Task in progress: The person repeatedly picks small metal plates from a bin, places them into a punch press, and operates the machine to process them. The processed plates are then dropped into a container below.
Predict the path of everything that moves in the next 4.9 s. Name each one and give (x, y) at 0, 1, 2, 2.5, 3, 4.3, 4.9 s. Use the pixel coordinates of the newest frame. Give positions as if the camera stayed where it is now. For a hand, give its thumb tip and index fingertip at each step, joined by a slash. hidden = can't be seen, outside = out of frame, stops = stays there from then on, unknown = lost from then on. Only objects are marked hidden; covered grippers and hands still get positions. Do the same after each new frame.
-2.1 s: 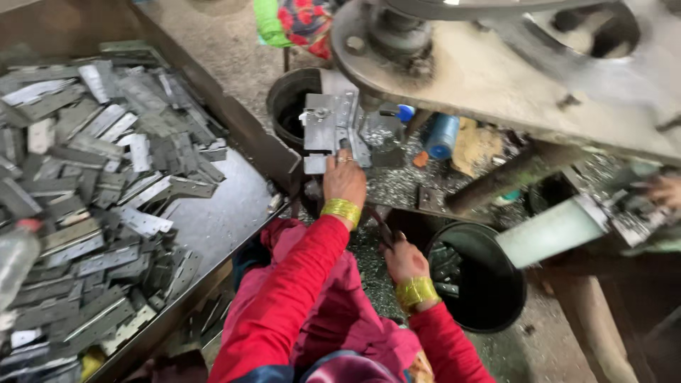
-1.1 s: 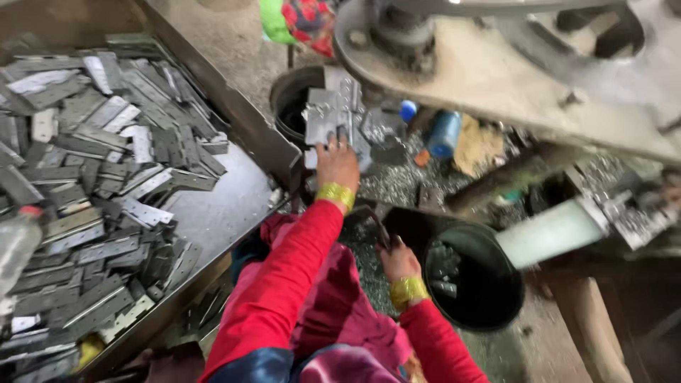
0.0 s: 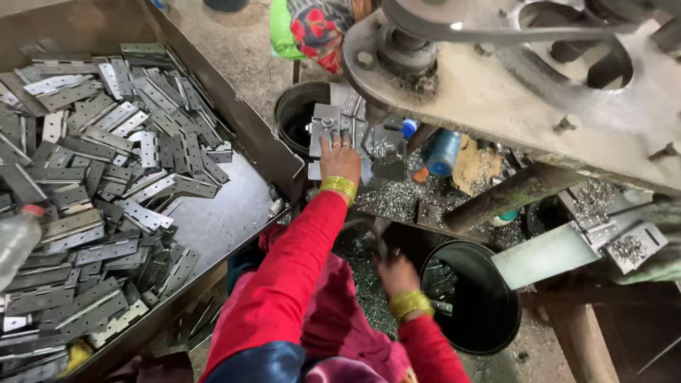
bent metal press lever: (380, 240) (360, 247) (345, 238) (353, 234) (340, 229) (338, 248) (328, 255)
steel hinge plate: (349, 126) (333, 126) (329, 189) (343, 171) (326, 175) (315, 159) (308, 138)
left hand: (353, 156)/(349, 149) (334, 154)/(333, 148) (316, 213)/(320, 201) (345, 189)/(342, 179) (318, 198)/(315, 189) (304, 179)/(298, 174) (300, 173)/(296, 161)
right hand: (378, 257)/(391, 254) (355, 266)/(371, 263) (347, 255)/(361, 256) (350, 251)/(365, 239) (335, 253)/(356, 241) (335, 268)/(346, 264) (327, 273)/(343, 268)

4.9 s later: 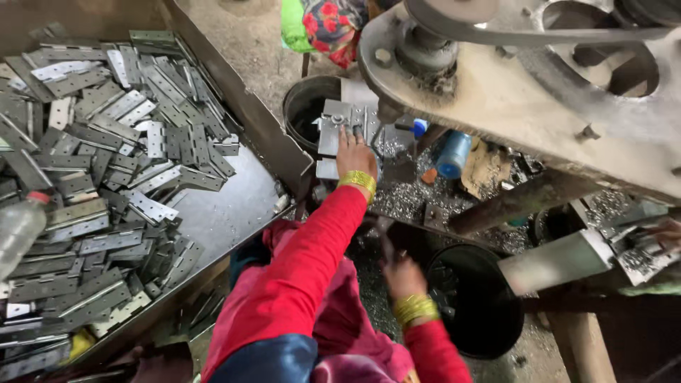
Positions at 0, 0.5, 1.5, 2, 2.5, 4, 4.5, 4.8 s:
bent metal press lever: (384, 240) (387, 243) (314, 150) (317, 196) (329, 206) (357, 207) (365, 224) (365, 223)
steel hinge plate: (362, 122) (338, 115) stops
steel hinge plate: hidden hidden hidden hidden (212, 207) (341, 151) (345, 154) (344, 147)
left hand: (367, 155)/(360, 143) (325, 228)/(331, 205) (213, 167)/(210, 150) (207, 197)/(202, 187) (212, 204)/(203, 202) (345, 172)/(340, 173) (343, 180)/(338, 183) (346, 170)/(342, 172)
right hand: (385, 258)/(398, 255) (386, 264)/(406, 265) (316, 155)/(321, 154) (327, 200)/(332, 204) (336, 220)/(342, 221) (358, 231)/(373, 217) (361, 240)/(377, 240) (360, 242)/(377, 240)

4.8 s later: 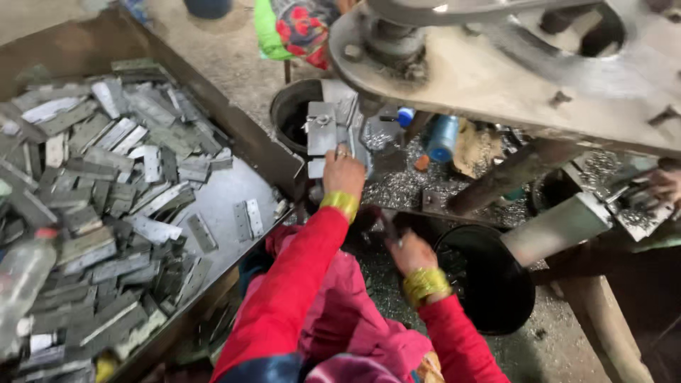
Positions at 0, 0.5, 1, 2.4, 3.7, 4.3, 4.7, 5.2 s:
bent metal press lever: (385, 222) (387, 224) (385, 233) (394, 203) (394, 231) (398, 216) (398, 223) (399, 228)
steel hinge plate: (354, 146) (352, 132) (351, 121) (376, 156) (362, 149) (359, 121) stops
left hand: (359, 170)/(354, 172) (357, 152)/(349, 151) (355, 136)/(351, 120) (371, 172)/(371, 164) (368, 152)/(363, 144) (366, 141)/(363, 133) (370, 139)/(363, 126) (365, 145)/(360, 127)
right hand: (384, 243)/(400, 238) (387, 239)/(403, 234) (385, 244)/(402, 235) (405, 207)/(422, 197) (393, 240)/(406, 234) (395, 238)/(404, 236) (398, 237)/(409, 231) (395, 245)/(410, 244)

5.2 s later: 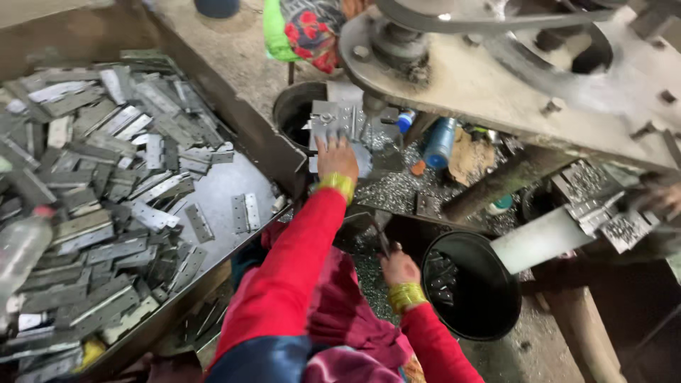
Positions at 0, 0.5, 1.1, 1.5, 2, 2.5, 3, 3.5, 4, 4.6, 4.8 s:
bent metal press lever: (380, 234) (384, 202) (367, 189) (366, 197) (374, 211) (386, 215) (386, 202) (393, 212) (395, 214) (395, 230) (398, 214)
steel hinge plate: (245, 213) (245, 213) (244, 199) (247, 199) (243, 222) (362, 167) (365, 152) (366, 146) (367, 141) (366, 123) (364, 118)
left hand: (350, 150)/(346, 133) (317, 277)/(331, 272) (238, 199)/(208, 188) (247, 204)/(212, 187) (235, 215)/(236, 218) (362, 182)/(354, 155) (371, 166)/(362, 166) (374, 162)/(363, 159) (372, 157)/(366, 151) (376, 151)/(367, 130) (369, 145)/(366, 136)
right hand: (375, 250)/(390, 250) (333, 267)/(335, 265) (378, 205)/(391, 193) (379, 214)/(390, 209) (383, 232)/(397, 229) (390, 238)/(403, 231) (389, 234)/(403, 217) (396, 234)/(409, 228) (395, 237)/(410, 239) (394, 247)/(406, 241) (400, 236)/(413, 231)

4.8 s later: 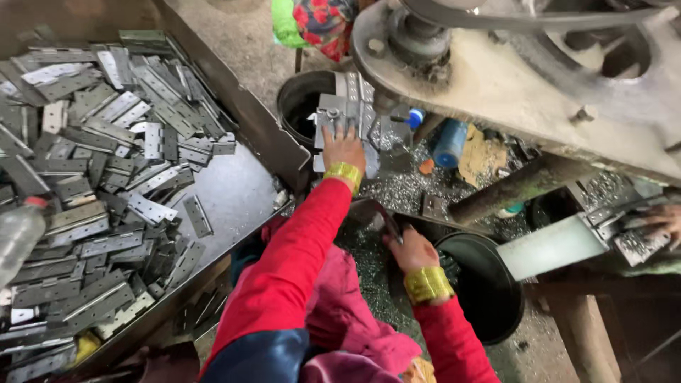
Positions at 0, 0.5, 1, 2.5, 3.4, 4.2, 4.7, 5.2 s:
bent metal press lever: (387, 220) (387, 220) (388, 223) (393, 203) (400, 211) (414, 208) (411, 206) (409, 206)
steel hinge plate: (356, 119) (351, 124) (391, 144) hidden (383, 157) (388, 183) (413, 198) (388, 161)
left hand: (357, 151)/(356, 140) (361, 160)/(355, 141) (395, 160)/(399, 152) (333, 190)/(335, 179) (387, 182)/(375, 180) (391, 202)/(386, 190) (401, 201)/(395, 190) (383, 184)/(382, 176)
right hand: (388, 243)/(402, 238) (384, 243)/(398, 235) (390, 239)/(401, 232) (394, 216)/(409, 217) (399, 223)/(414, 217) (415, 214)/(439, 182) (431, 202)/(438, 190) (419, 213)/(429, 208)

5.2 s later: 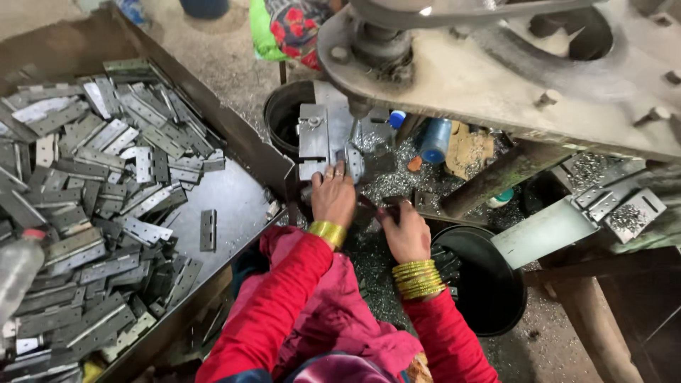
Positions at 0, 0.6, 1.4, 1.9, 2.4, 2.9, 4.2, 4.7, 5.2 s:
bent metal press lever: (371, 206) (376, 234) (374, 236) (376, 238) (375, 243) (363, 190) (367, 186) (373, 192) (373, 192)
steel hinge plate: (349, 165) (342, 159) (338, 136) (336, 126) (336, 124) (339, 121) (339, 121) (339, 121) hidden
steel hinge plate: (208, 230) (208, 230) (208, 230) (208, 230) (208, 230) (203, 217) (227, 211) (343, 235) (323, 254)
left hand: (349, 187)/(348, 179) (341, 172)/(337, 171) (339, 158)/(336, 150) (341, 150)/(337, 141) (339, 157)/(337, 144) (213, 217)/(190, 209) (222, 220)/(212, 217) (336, 252)/(331, 235) (327, 263)/(330, 252)
right hand: (381, 213)/(392, 207) (375, 249)/(390, 244) (372, 256)/(385, 251) (374, 251)/(387, 248) (371, 256)/(383, 250) (374, 190)/(386, 189) (385, 194)/(395, 189) (341, 270)/(353, 232) (339, 275)/(337, 249)

